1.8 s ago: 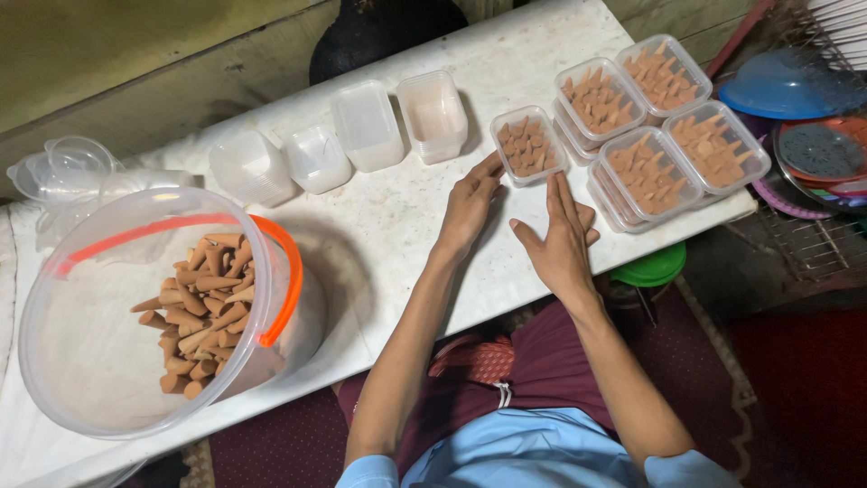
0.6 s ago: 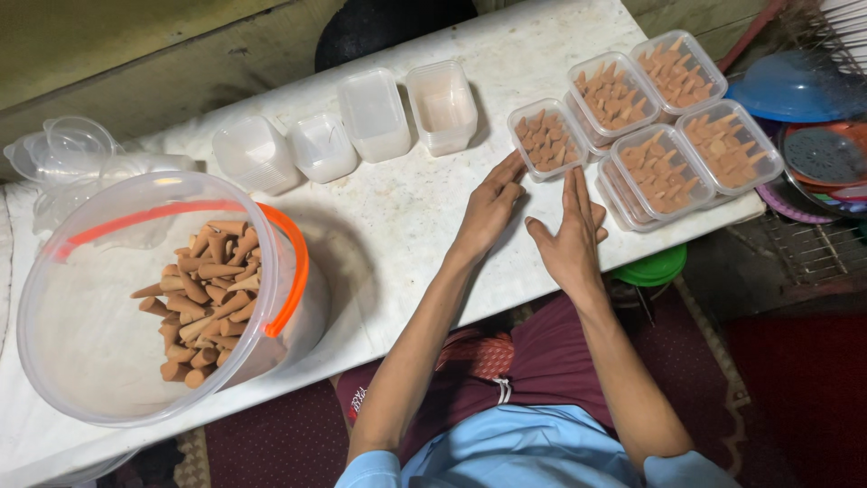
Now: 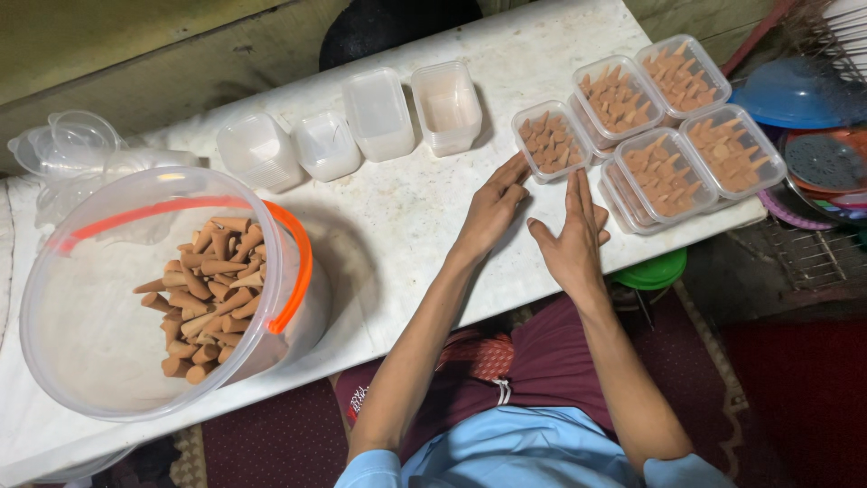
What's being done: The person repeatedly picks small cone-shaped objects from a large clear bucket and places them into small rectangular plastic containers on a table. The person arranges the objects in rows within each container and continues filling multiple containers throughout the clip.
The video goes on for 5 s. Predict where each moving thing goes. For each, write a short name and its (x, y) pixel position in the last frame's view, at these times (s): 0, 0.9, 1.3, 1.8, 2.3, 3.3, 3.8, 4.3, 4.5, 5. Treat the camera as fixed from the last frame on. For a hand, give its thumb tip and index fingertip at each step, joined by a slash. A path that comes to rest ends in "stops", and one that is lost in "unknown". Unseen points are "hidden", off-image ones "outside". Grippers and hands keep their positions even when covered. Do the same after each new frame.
open clear rectangular plastic container: (447, 102) (447, 102) (447, 102) (441, 103) (442, 103) (422, 242) (430, 263) (426, 270) stops
left hand: (523, 192)/(528, 159) (438, 183)/(445, 169) (397, 138)/(399, 121) (402, 138)/(409, 106) (404, 132)/(407, 111) (371, 233)/(374, 216) (371, 278)/(377, 259) (367, 284)/(372, 267) (361, 306)/(364, 287) (168, 463)/(184, 417)
right hand: (532, 227)/(573, 175) (496, 211)/(501, 191) (473, 112)/(477, 106) (474, 108)/(474, 106) (472, 110)/(474, 102) (450, 241)/(444, 220) (460, 252)/(457, 224) (456, 256)/(454, 227) (463, 240)/(462, 210) (319, 233)/(316, 230)

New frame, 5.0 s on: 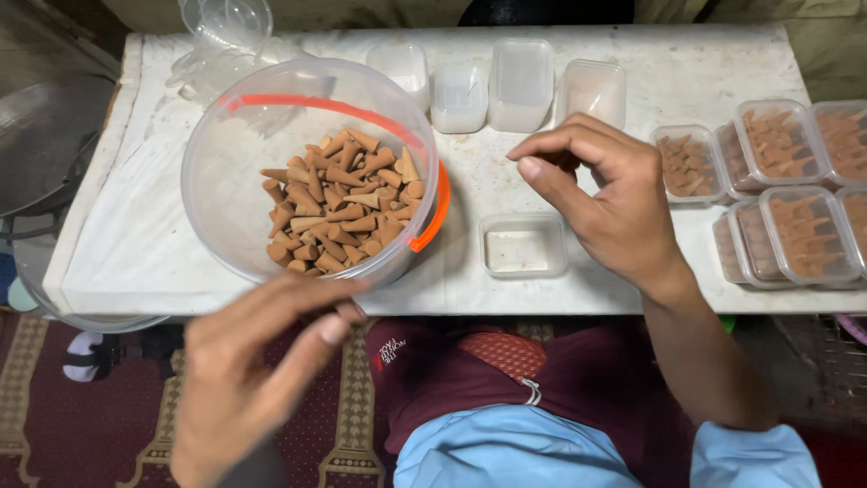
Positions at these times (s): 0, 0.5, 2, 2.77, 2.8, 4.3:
left hand: (350, 319)/(365, 285) (265, 198)/(305, 198) (264, 191)/(289, 168) (309, 178)/(303, 170) (305, 176)/(302, 172) (507, 245)/(508, 239)
right hand: (521, 161)/(516, 158) (378, 173)/(376, 191) (387, 167)/(382, 163) (377, 166)/(380, 165) (373, 161)/(377, 166) (554, 222)/(544, 217)

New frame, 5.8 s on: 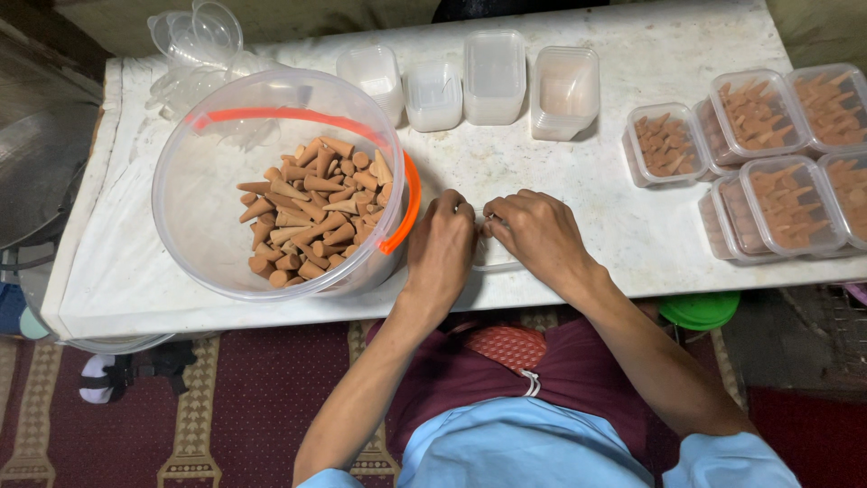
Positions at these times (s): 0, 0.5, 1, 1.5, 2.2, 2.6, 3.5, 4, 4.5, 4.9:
small brown cone: hidden hidden hidden hidden hidden hidden (371, 155) (524, 197) (519, 225) (513, 227)
left hand: (472, 228)/(465, 226) (473, 231)/(468, 223) (490, 303)/(487, 283) (235, 170)/(238, 156) (259, 207)/(277, 194) (254, 215)/(254, 211) (332, 213)/(328, 200) (513, 249)/(513, 241) (499, 223)/(505, 218) (499, 221)/(500, 218)
right hand: (494, 219)/(491, 215) (493, 216)/(495, 217) (502, 176)/(503, 175) (298, 169)/(298, 156) (340, 202)/(319, 185) (335, 208)/(323, 187) (357, 180)/(349, 160) (531, 197)/(523, 183) (527, 221)/(525, 218) (523, 224)/(520, 217)

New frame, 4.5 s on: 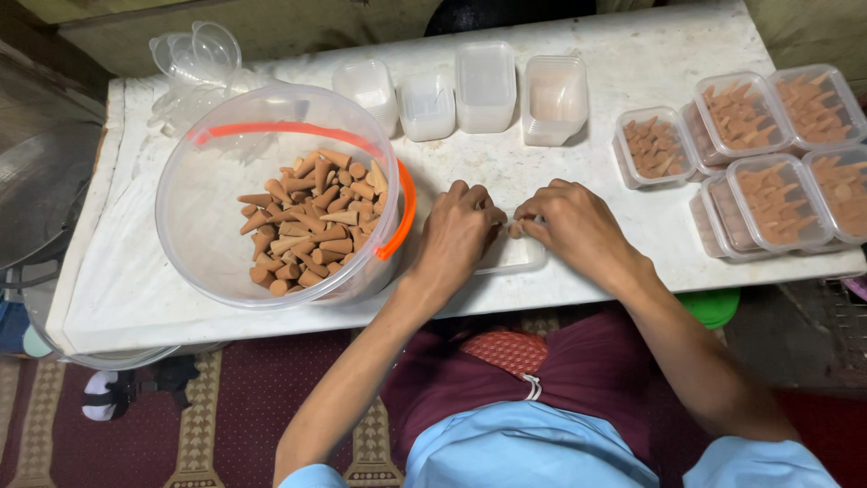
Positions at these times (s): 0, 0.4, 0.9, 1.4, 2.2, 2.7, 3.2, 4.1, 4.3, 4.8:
left hand: (495, 227)/(500, 223) (495, 225)/(495, 222) (491, 228)/(494, 223) (496, 224)/(503, 218) (495, 230)/(500, 219) (490, 254)/(495, 245) (274, 169)/(280, 158) (244, 227)/(252, 215) (251, 238)/(253, 220) (219, 223)/(227, 217)
right hand: (521, 225)/(519, 222) (518, 228)/(515, 221) (519, 224)/(517, 219) (520, 224)/(520, 222) (521, 222)/(519, 222) (531, 192)/(528, 187) (313, 154)/(324, 148) (346, 181)/(338, 175) (339, 179)/(317, 164) (317, 194)/(289, 184)

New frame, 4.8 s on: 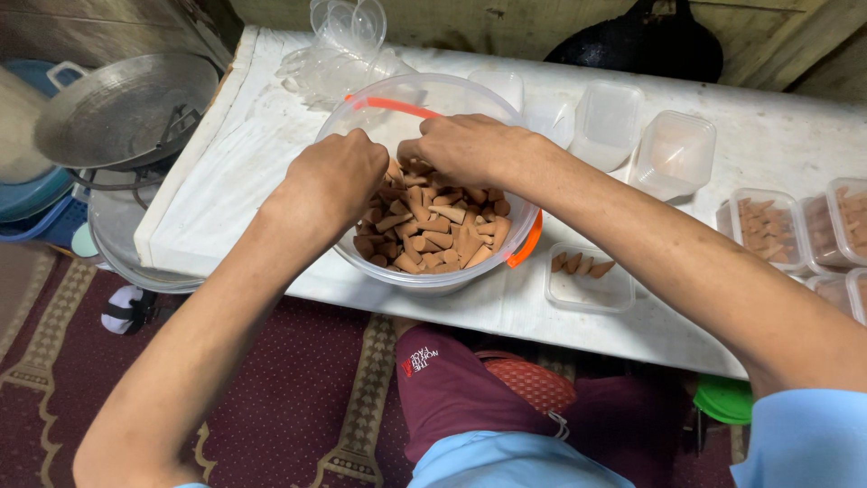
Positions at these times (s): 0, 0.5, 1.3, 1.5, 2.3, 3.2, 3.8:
small brown cone: hidden hidden (466, 172) (558, 185) (618, 275) hidden hidden
left hand: (351, 183)/(358, 179) (374, 175)/(375, 176) (403, 175)/(419, 172) (492, 190)/(498, 184) (585, 268)/(589, 262) (545, 274)/(571, 262) (542, 278)/(568, 264)
right hand: (444, 182)/(418, 164) (447, 172)/(436, 168) (476, 177)/(488, 184) (556, 200)/(552, 177) (620, 276)/(616, 272) (585, 277)/(594, 282) (587, 278)/(587, 276)

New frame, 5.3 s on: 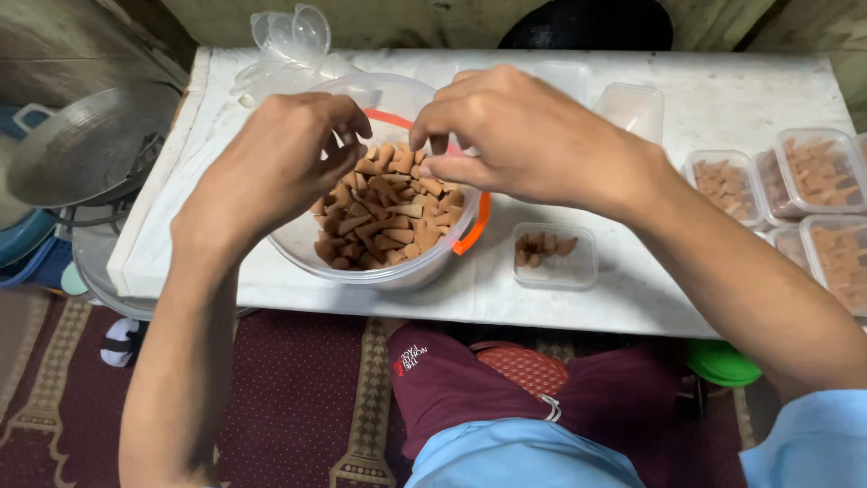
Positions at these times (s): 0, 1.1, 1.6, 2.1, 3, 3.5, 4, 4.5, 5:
small brown cone: hidden hidden (435, 182) hidden hidden hidden hidden hidden (560, 259)
small brown cone: hidden hidden (486, 152) (620, 224) (575, 260) (571, 259) (572, 260) (577, 257) (580, 258)
left hand: (353, 152)/(356, 139) (359, 177)/(353, 177) (449, 201)/(430, 182) (589, 251)/(581, 247) (550, 257)/(550, 257) (553, 257)/(551, 255) (554, 258)/(552, 255) (550, 262)/(552, 254) (525, 249)/(539, 233)
right hand: (424, 172)/(419, 151) (444, 158)/(446, 159) (499, 151)/(495, 138) (624, 221)/(621, 208) (578, 260)/(573, 254) (576, 259)/(573, 252) (575, 258)/(575, 252) (585, 256)/(584, 245) (614, 228)/(614, 222)

